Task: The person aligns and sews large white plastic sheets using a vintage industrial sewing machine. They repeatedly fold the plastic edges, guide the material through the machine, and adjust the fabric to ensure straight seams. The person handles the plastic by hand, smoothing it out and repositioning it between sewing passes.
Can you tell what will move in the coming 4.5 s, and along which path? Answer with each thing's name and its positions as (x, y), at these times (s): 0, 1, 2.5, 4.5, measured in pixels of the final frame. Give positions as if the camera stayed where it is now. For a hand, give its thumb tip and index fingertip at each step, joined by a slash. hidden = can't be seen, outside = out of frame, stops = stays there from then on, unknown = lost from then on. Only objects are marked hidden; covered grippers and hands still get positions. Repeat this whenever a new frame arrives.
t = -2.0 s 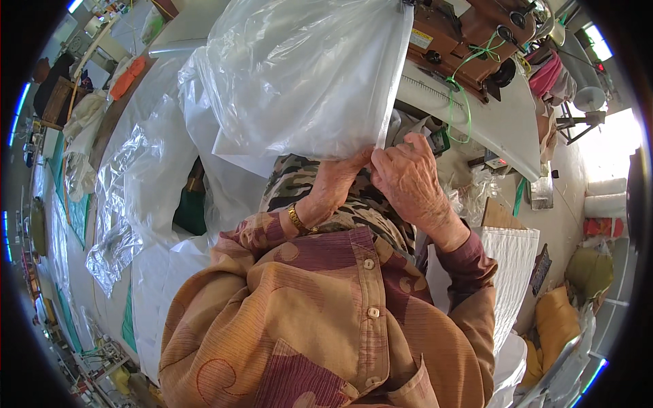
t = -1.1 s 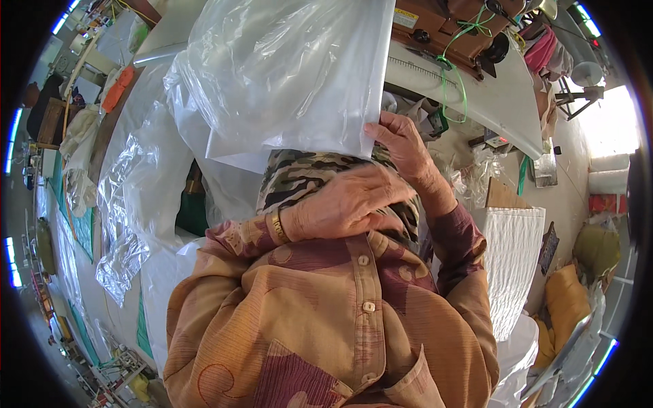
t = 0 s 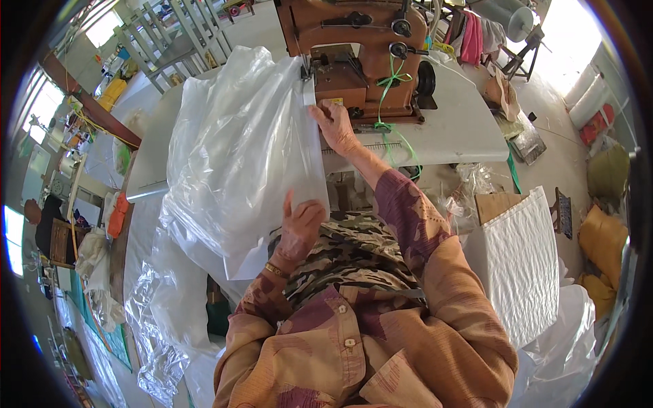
white sheet with clear plastic liner: (245, 158) (227, 141) (224, 156) (220, 156)
left hand: (317, 219)/(322, 214) (308, 119)/(310, 118) (258, 107)/(257, 108) (255, 105)/(253, 109)
right hand: (311, 108)/(317, 116) (319, 110)/(310, 95) (366, 124)/(368, 115) (368, 135)/(365, 119)

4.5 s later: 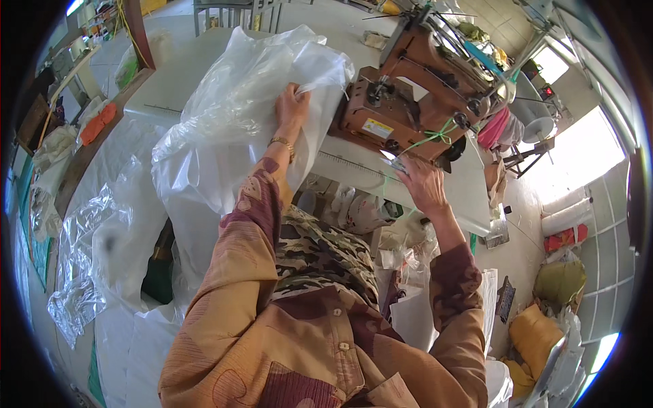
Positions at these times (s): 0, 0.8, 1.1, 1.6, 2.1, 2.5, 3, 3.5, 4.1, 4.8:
white sheet with clear plastic liner: (245, 117) (267, 140) (295, 160) (213, 159) (192, 167) (180, 170) (172, 178) (154, 186) (213, 199) (287, 177)
left hand: (305, 90)/(300, 92) (352, 211)/(367, 183) (225, 173)/(225, 166) (79, 131)/(80, 113) (71, 147)/(68, 138) (59, 176)/(58, 157) (30, 184)/(31, 158) unknown
right hand: (397, 170)/(402, 157) (396, 175)/(384, 169) (466, 166)/(455, 155) (406, 134)/(395, 129) (384, 125)/(374, 122) (379, 124)/(369, 121) (372, 125)/(364, 123) (367, 120)/(358, 121) (365, 132)/(351, 130) (436, 210)/(443, 190)

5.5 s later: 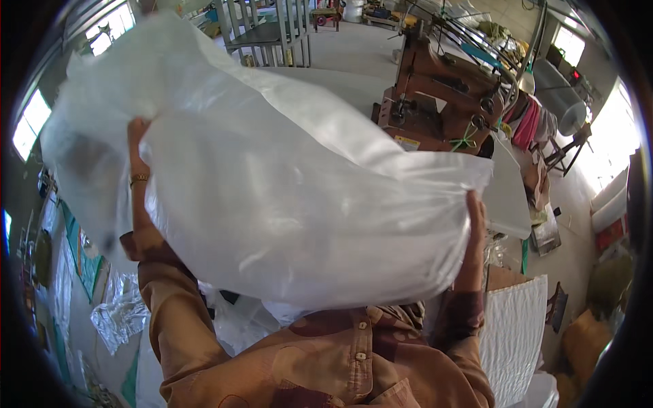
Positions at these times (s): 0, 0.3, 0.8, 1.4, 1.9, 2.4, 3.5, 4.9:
white sheet with clear plastic liner: (276, 184) (276, 191) (282, 197) (265, 191) (272, 187) stops
left hand: (139, 119)/(140, 118) (176, 141)/(169, 141) (320, 148)/(315, 139) (349, 161)/(345, 145) (400, 317)/(402, 309) (398, 308)/(402, 301) (304, 149)/(289, 134) (305, 144)/(292, 129)
right hand: (474, 199)/(464, 189) (421, 176)/(410, 179) (399, 207)/(398, 206) (386, 282)/(391, 276) (389, 293)/(391, 287) (384, 293)/(386, 287) (389, 305)/(396, 291) (486, 306)/(494, 296)

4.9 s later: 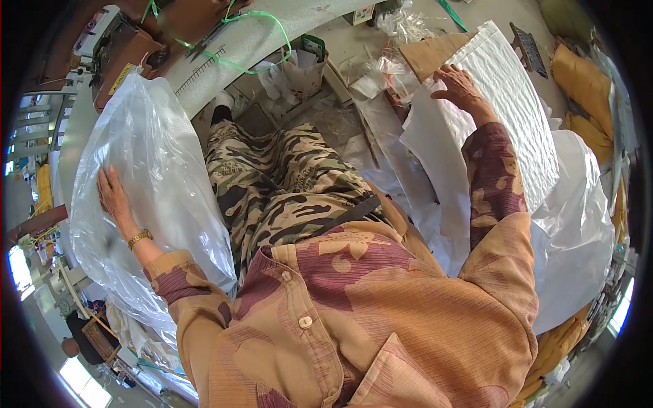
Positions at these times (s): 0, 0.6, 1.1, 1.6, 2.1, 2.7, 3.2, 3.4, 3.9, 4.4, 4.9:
white woven plastic sheet: (495, 128) (490, 126) (502, 128) (497, 155) (482, 166) (450, 174) (452, 154) (460, 159) (472, 156) (440, 162) (196, 189)
left hand: (111, 168)/(100, 168) (111, 168)/(100, 166) (111, 173)/(96, 170) (279, 159)/(287, 128) (371, 76)/(353, 55) (378, 126)/(428, 97) (373, 140)/(432, 117) (392, 150)/(457, 142) (379, 170)/(482, 137) (349, 221)/(361, 176) (67, 291)/(57, 268)
right hand: (436, 96)/(438, 79) (464, 87)/(466, 85) (575, 117)/(570, 108) (430, 165)/(416, 163) (325, 252)/(320, 249) (514, 129)/(515, 127) (524, 158)/(539, 164) (526, 165)/(539, 169) (526, 157)/(534, 156) (495, 111)/(502, 102) (474, 62)/(481, 49)

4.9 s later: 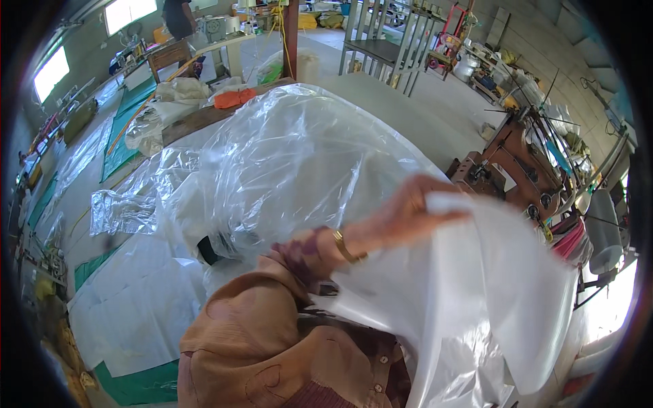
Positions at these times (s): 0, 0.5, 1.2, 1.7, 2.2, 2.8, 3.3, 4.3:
white woven plastic sheet: (469, 301) (351, 219) (354, 221) (312, 212) (301, 208) (306, 207) (302, 207) (301, 208)
left hand: (463, 217)/(465, 204) (206, 29)/(200, 24) (429, 214)/(431, 196) (445, 215)/(443, 216) (443, 192)/(439, 191) (431, 181)/(424, 183) (430, 183)/(417, 184) (428, 182)/(418, 183)
right hand: (492, 387)/(501, 385) (423, 329)/(430, 331) (362, 286)/(367, 291) (366, 289)/(372, 294) (454, 227)/(460, 213) (455, 226)/(455, 219) stops

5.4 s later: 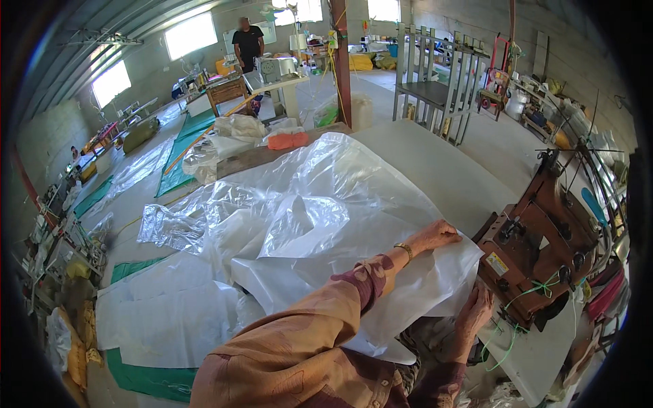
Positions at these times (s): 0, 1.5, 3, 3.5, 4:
white woven plastic sheet: (329, 257) (327, 258) (326, 260) (349, 261) (380, 252)
right hand: (476, 289)/(479, 283) (476, 289)/(478, 282) (476, 288)/(478, 281) (473, 293)/(475, 284) (480, 269)/(484, 268)

